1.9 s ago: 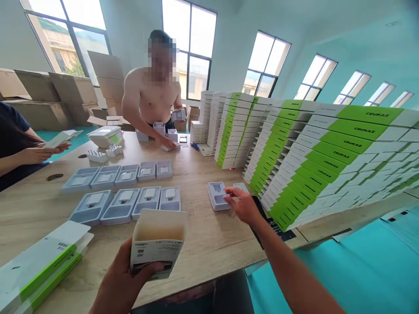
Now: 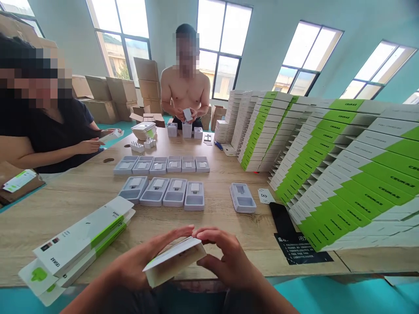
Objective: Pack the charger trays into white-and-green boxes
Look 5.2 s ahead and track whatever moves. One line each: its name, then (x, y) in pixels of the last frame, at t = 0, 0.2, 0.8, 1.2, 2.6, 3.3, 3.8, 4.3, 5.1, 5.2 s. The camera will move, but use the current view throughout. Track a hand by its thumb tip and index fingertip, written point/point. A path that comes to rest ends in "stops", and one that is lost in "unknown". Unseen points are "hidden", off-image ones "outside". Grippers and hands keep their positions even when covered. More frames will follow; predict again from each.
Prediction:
white-and-green box: (174, 261) (157, 249) (174, 240) (185, 246) (192, 263) (188, 244) (178, 239) (177, 198) (180, 219) (184, 223)
plastic tray with charger: (194, 194) (194, 194) (233, 266) (213, 266) (195, 262) (198, 243) (185, 252) (182, 216) (185, 216) (188, 219)
left hand: (168, 281)/(191, 231) (159, 270)/(176, 227) (162, 270)/(182, 218) (166, 267)/(189, 219) (186, 271)/(187, 249) (198, 245)/(170, 228) (184, 239)/(162, 222) (185, 203)/(158, 186) (198, 234)/(154, 212) (198, 234)/(154, 212)
right hand: (199, 247)/(195, 230) (192, 216)/(194, 205) (240, 288)/(239, 270) (214, 284)/(221, 266) (215, 272)/(204, 260) (216, 259)/(209, 257) (211, 272)/(200, 267) (198, 245)/(179, 242) (200, 236)/(189, 229) (205, 240)/(196, 232)

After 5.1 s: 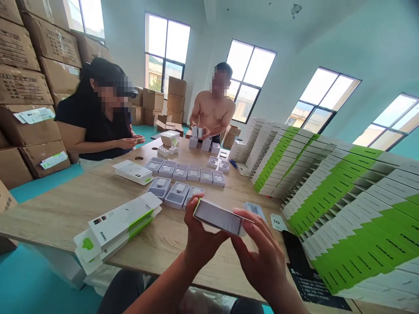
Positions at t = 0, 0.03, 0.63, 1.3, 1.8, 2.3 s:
white-and-green box: (219, 219) (222, 223) (218, 259) (216, 264) stops
left hand: (228, 238)/(196, 208) (228, 238)/(196, 208) (199, 264)/(209, 248) (193, 263)/(200, 267) (207, 265)/(213, 254) (208, 260)/(219, 253)
right hand: (238, 237)/(239, 225) (240, 241)/(244, 229) (233, 270)/(229, 255) (233, 276)/(230, 280) unknown

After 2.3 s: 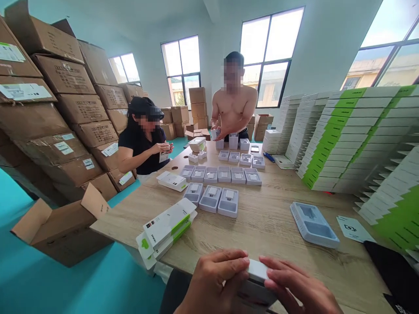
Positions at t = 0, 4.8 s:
white-and-green box: (257, 281) (286, 240)
left hand: (248, 275)/(260, 267) (286, 237)/(267, 220)
right hand: (272, 288)/(268, 280) outside

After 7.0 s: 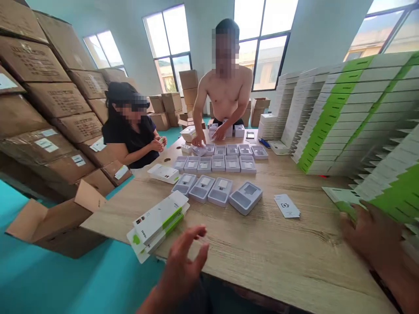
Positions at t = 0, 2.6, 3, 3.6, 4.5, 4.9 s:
white-and-green box: (347, 202) (355, 209) stops
white-and-green box: (161, 215) hidden (199, 246) (212, 236) (196, 235) (207, 242)
plastic tray with charger: (221, 191) (221, 191) (221, 191) (221, 191) (233, 232) (261, 270)
small white instruction card: (287, 206) (282, 204) (283, 202) (286, 294) hidden hidden
right hand: (342, 212)/(342, 199) (291, 218)/(279, 206) (293, 202)/(288, 202) (301, 303)/(291, 288) (223, 249)/(230, 242) (274, 297)/(263, 262)

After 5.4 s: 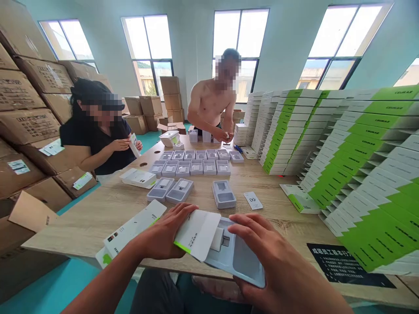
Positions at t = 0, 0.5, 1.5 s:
white-and-green box: (198, 234) (210, 236) (219, 255)
plastic tray with charger: (234, 250) (210, 232) hidden
right hand: (231, 278)/(226, 233) (223, 244)/(235, 208) (237, 262)/(232, 261)

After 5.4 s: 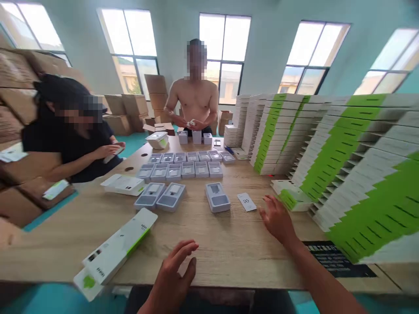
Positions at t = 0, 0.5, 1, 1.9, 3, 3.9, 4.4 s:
white-and-green box: (119, 248) (133, 234) hidden hidden (129, 286) (154, 260) (168, 268)
plastic tray with charger: (171, 195) (171, 195) (171, 195) (171, 195) (171, 195) (206, 269) (179, 259)
small white instruction card: (247, 201) (247, 201) (244, 202) (255, 242) hidden hidden hidden
left hand: (188, 255)/(193, 247) (133, 248)/(125, 225) unknown
right hand: (261, 207)/(261, 199) (247, 220)/(243, 220) (246, 209)/(248, 205) (260, 264)/(259, 247) (164, 228)/(166, 209) (215, 305)/(202, 250) outside/(196, 220)

